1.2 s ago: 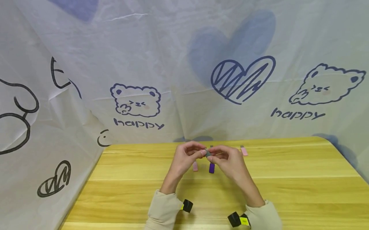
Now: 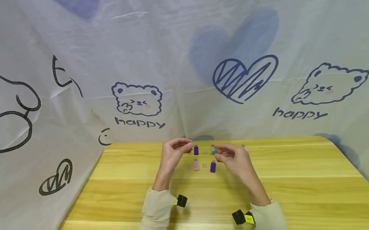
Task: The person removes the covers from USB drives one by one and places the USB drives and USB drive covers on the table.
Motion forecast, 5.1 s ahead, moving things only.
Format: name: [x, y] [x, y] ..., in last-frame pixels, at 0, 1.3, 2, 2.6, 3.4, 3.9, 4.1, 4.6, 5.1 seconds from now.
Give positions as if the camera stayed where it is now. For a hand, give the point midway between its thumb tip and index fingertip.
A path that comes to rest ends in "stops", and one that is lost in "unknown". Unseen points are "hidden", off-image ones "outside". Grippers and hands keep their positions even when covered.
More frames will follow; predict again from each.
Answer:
gray USB drive: [215, 151] [231, 166] stops
clear USB drive cover: [191, 145] [204, 153] [213, 159] [223, 166] stops
left hand: [190, 142] [201, 150] [210, 156] [221, 161] unknown
right hand: [213, 150] [228, 161] [230, 160] [261, 153] [264, 154] [259, 153] [253, 155] [246, 177] [248, 201]

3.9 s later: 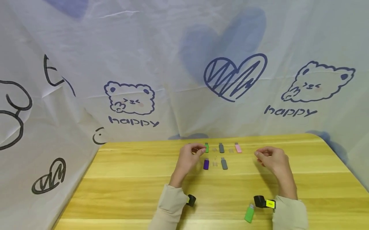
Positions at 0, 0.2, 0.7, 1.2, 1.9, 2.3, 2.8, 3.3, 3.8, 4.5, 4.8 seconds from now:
green USB drive: [249, 215] [249, 215] [249, 215] [249, 215] [248, 206] [246, 187] [243, 166] [227, 155] [224, 153] [215, 154] [214, 155]
clear USB drive cover: [251, 206] [251, 206] [251, 206] hidden hidden hidden hidden [224, 147] [222, 146] [212, 147] [211, 148]
left hand: [204, 148] [201, 146] [198, 145] [198, 145] [197, 145] [197, 145] [196, 145] [197, 145] [203, 145] [208, 144] [208, 145]
right hand: [251, 151] [245, 152] [238, 174] [239, 197] [241, 201] [240, 188] [229, 160] [221, 145] [219, 144] [212, 148] [211, 149]

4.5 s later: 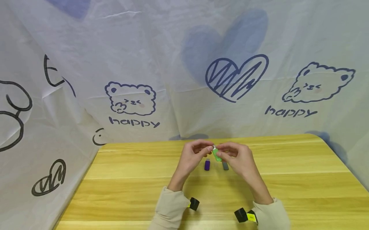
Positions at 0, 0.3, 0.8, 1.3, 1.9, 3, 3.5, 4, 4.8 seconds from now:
green USB drive: [217, 155] [215, 155] [215, 156] [213, 157] [212, 156] [212, 155] [209, 153] [244, 154] [246, 165]
clear USB drive cover: [214, 148] [213, 149] [211, 149] [210, 149] [210, 148] [210, 148] [199, 143] [203, 145] [223, 157]
left hand: [210, 145] [209, 145] [208, 145] [207, 144] [206, 144] [207, 144] [196, 139] [200, 143] [220, 153]
right hand: [214, 149] [212, 149] [211, 150] [211, 150] [210, 150] [210, 148] [209, 149] [240, 148] [243, 159]

